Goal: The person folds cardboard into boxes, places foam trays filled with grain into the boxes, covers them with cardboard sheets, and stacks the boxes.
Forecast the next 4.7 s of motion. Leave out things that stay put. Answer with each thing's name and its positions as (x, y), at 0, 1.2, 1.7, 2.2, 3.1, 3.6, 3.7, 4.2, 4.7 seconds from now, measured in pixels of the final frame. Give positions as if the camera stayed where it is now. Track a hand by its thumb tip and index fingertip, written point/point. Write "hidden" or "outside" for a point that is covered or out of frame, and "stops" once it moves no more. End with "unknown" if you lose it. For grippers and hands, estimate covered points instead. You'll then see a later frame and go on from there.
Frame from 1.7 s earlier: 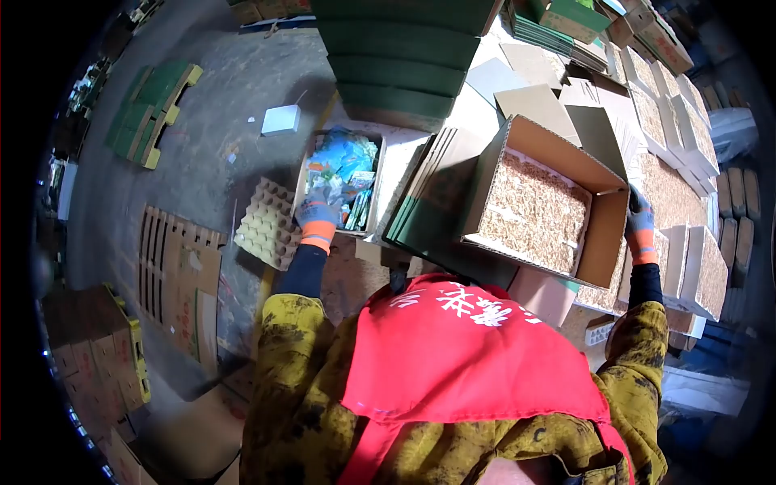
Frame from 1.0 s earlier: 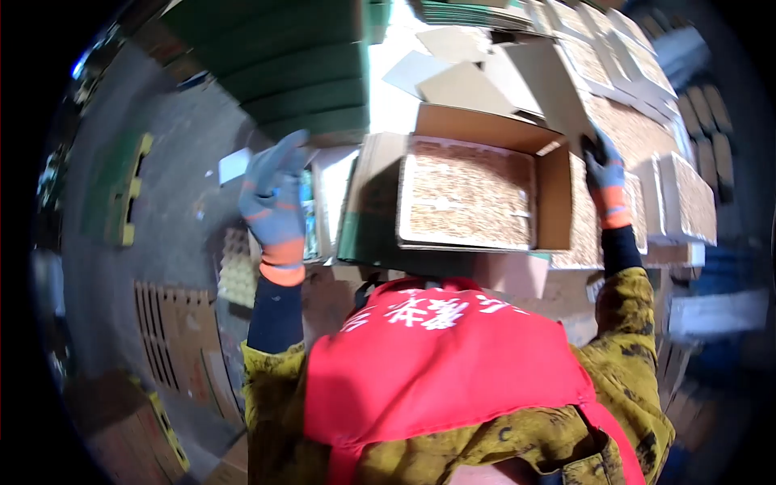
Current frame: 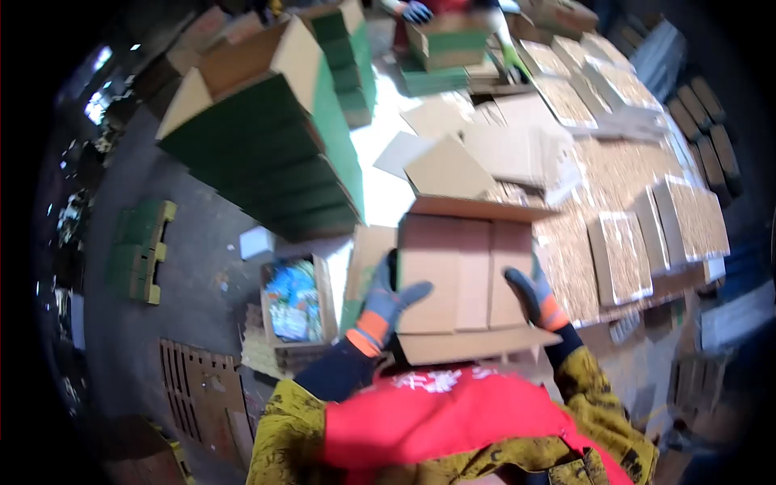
green and brown cardboard box: (467, 274) (219, 77) (219, 77) (219, 77) (219, 77) (219, 77) (219, 77) (219, 77) hidden
green and brown cardboard box: (370, 267) (370, 267) (443, 289) (457, 271) (416, 296) (430, 286) (436, 283) (432, 272) (474, 274)
left hand: (424, 283)/(401, 252) (208, 199)/(186, 192) (374, 280)/(343, 270) (333, 269)/(296, 230) (353, 256)/(343, 247) (341, 279)/(328, 270) (385, 298)/(375, 286) (385, 277)/(346, 237) (386, 287)/(358, 255)
right hand: (510, 270)/(517, 246) (403, 143)/(407, 125) (532, 274)/(551, 268) (572, 263)/(574, 242) (464, 350)/(457, 332) (506, 367)/(507, 361) (475, 375)/(481, 362) (451, 264)/(452, 211) (547, 266)/(536, 242)

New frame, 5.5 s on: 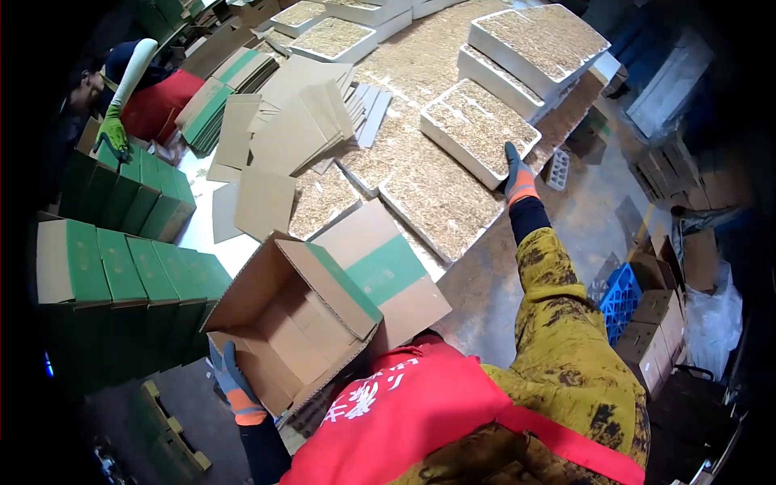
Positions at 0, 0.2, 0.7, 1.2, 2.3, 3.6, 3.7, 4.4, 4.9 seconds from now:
green and brown cardboard box: (291, 321) (292, 328) (316, 307) (356, 283) (342, 289) (340, 292) (339, 294) (199, 48) hidden
foam tray of grain: (481, 127) (469, 120) (368, 180) (301, 303) (339, 298) hidden hidden hidden hidden
brown cardboard sheet: hidden hidden hidden (193, 277) (267, 148) (262, 353) (262, 353) hidden hidden
left hand: (232, 348)/(218, 334) (234, 350)/(217, 336) (236, 345)/(229, 330) (215, 367)/(215, 347) (248, 419)/(251, 419) (259, 363)/(251, 346) (282, 349)/(271, 338) unknown
right hand: (508, 148)/(511, 149) (492, 136)/(517, 140) (461, 217)/(442, 190) (272, 342)/(261, 280) (314, 160)/(289, 138) (317, 279)/(299, 248) (329, 281)/(327, 242) (179, 91)/(173, 87) unknown

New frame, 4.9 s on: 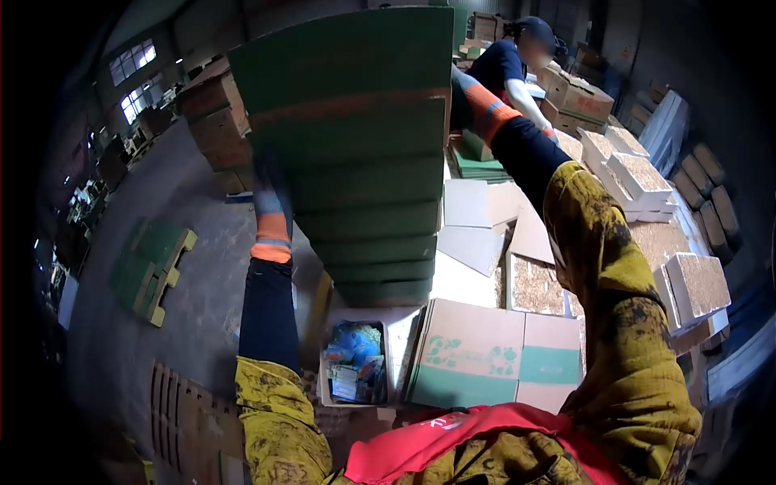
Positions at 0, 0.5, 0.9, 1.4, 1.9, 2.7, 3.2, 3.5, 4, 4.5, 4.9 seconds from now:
green and brown cardboard box: (495, 360) (495, 360) (499, 349) (522, 346) (516, 347) (506, 364) (544, 322) (471, 347) (461, 353) (470, 350) (495, 357)
foam tray of grain: (616, 342) (616, 342) (616, 342) (616, 342) (616, 342) (616, 342) (616, 342) (616, 342) (600, 343) (625, 321) (536, 348)
left hand: (259, 159)/(258, 144) (359, 265)/(342, 242) (449, 328)/(418, 315) (485, 327)/(472, 317) (473, 316)/(452, 309) (491, 336)/(464, 307) (481, 322)/(469, 307) (435, 312)/(428, 296) (414, 335)/(415, 319) (434, 321)/(429, 308) (460, 329)/(467, 316)
right hand: (426, 78)/(414, 82) (552, 236)/(550, 223) (583, 335)/(584, 327) (600, 310)/(623, 281) (568, 377)/(567, 374) (546, 339)/(544, 312) (600, 329)/(588, 315) (545, 408)/(544, 382) (610, 366)/(624, 373) (659, 360)/(655, 346) (610, 341)/(605, 309)

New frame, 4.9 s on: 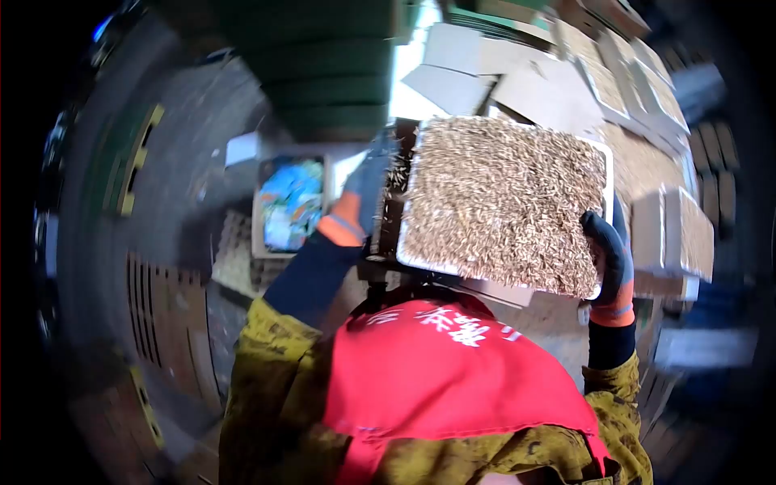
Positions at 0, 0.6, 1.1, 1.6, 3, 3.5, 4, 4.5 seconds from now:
green and brown cardboard box: (455, 212) (492, 218) (492, 218) (492, 218) (507, 213) (666, 13) hidden hidden
foam tray of grain: (506, 206) (483, 220) (476, 223) (476, 223) hidden hidden hidden hidden
brown cardboard sheet: (540, 97) (540, 97) (556, 100) (562, 103) (509, 213) hidden hidden hidden
small blue and white packet: hidden hidden (296, 237) (290, 220) hidden hidden hidden hidden
left hand: (406, 156)/(420, 144) (301, 233)/(279, 223) (286, 227)/(276, 229) (275, 217)/(264, 217) (484, 221)/(456, 186) unknown
right hand: (609, 228)/(607, 185) (545, 222)/(549, 218) (560, 132)/(568, 112) (580, 124)/(572, 113) (558, 219)/(558, 196) (693, 111)/(677, 85) unknown

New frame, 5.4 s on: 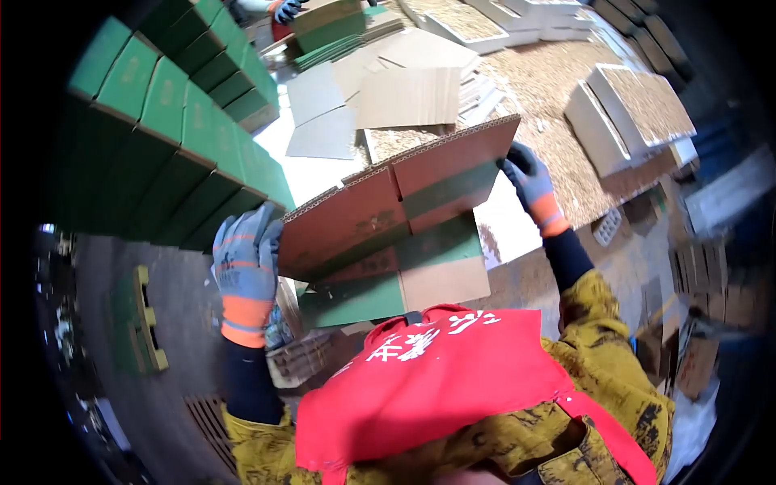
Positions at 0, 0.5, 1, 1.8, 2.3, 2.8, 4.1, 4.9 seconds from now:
green and brown cardboard box: (394, 200) (393, 213) (337, 213) (368, 246) (373, 220) (383, 243) (416, 242) (407, 222)
foam tray of grain: (546, 182) (546, 182) (546, 182) (546, 182) (546, 182) (558, 186) (417, 211) (409, 232)
left hand: (266, 232)/(267, 210) (264, 232)/(270, 232) (255, 234)/(249, 244) (287, 232)/(248, 223) (263, 255)/(288, 240) (305, 252)/(307, 242) (319, 229)/(321, 212) (270, 323)/(267, 319)
right hand: (501, 163)/(503, 146) (460, 261)/(433, 236) (444, 256)/(465, 228) (413, 255)/(395, 214) (460, 262)/(455, 241) (587, 217)/(588, 219) (481, 189)/(469, 156) (453, 90)/(440, 86)

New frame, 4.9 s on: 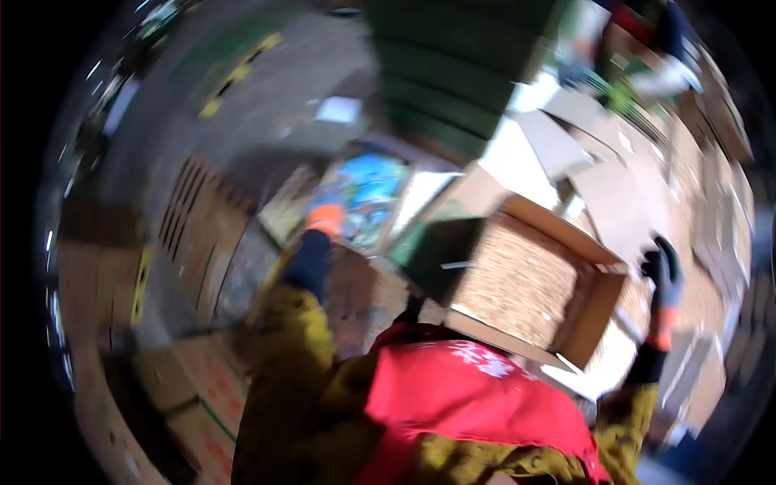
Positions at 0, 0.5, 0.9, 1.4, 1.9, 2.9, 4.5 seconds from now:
green and brown cardboard box: (533, 285) (533, 285) (533, 285) (517, 297) (531, 284) hidden hidden
green and brown cardboard box: (443, 230) (443, 230) (443, 230) (443, 230) (443, 230) (443, 230) (506, 275)
brown cardboard sheet: (616, 206) (621, 195) (625, 201) (563, 268) (523, 285) hidden hidden
small blue and white packet: hidden (338, 172) (410, 174) hidden hidden hidden hidden
left hand: (342, 204)/(342, 197) (338, 181)/(332, 179) (414, 195)/(406, 187) (475, 248)/(480, 212) (468, 252)/(477, 235) unknown
right hand: (657, 254)/(653, 237) (599, 237)/(621, 211) (631, 235)/(631, 221) (589, 327)/(587, 296) (620, 323)/(631, 296) unknown

